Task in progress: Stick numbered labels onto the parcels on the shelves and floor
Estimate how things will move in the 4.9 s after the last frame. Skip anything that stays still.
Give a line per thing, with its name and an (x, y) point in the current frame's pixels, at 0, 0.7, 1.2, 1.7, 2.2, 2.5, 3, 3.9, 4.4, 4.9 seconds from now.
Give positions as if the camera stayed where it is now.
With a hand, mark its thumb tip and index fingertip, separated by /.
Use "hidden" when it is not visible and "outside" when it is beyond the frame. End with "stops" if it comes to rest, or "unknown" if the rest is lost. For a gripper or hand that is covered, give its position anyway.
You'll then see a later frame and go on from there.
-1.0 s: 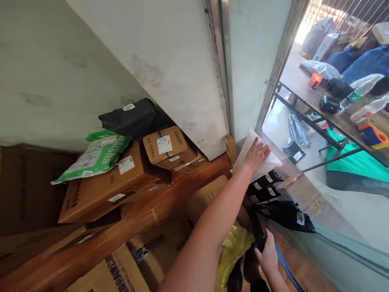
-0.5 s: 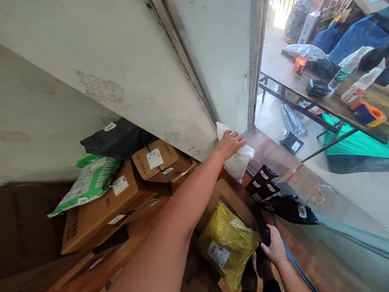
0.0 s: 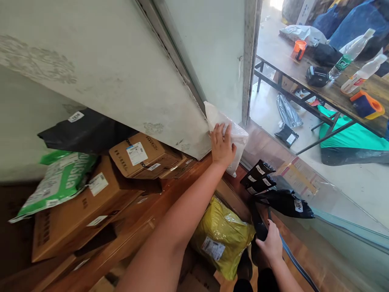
small black mailer: (257, 173) (257, 173) (247, 176) (251, 159) (246, 155) (246, 159) stops
small black mailer: (263, 185) (263, 185) (263, 185) (263, 185) (263, 185) (268, 179) (259, 181) (255, 171) stops
large black mailer: (286, 204) (286, 204) (286, 204) (286, 204) (286, 204) (286, 204) (286, 204) (275, 189) (273, 188) (270, 186)
black handheld scanner: (258, 222) (247, 191) (249, 199) (251, 207) (254, 208) (254, 214) (252, 219) (260, 217) (279, 200) (278, 205)
left hand: (231, 143)/(230, 125) (237, 170)/(244, 160) (261, 170)/(267, 164) (247, 159)/(250, 153) (255, 163)/(252, 158) (262, 181)/(269, 177) (256, 176)/(259, 178) (264, 184)/(265, 186) (260, 181)/(263, 173) (258, 231)/(257, 219)
right hand: (261, 239)/(264, 221) (248, 202)/(249, 191) (242, 212)/(242, 206) (258, 223)/(256, 207) (258, 221)/(256, 205) (257, 226)/(255, 208) (256, 232)/(254, 214) (268, 229)/(262, 212) (285, 206)/(285, 195) (281, 219)/(293, 209)

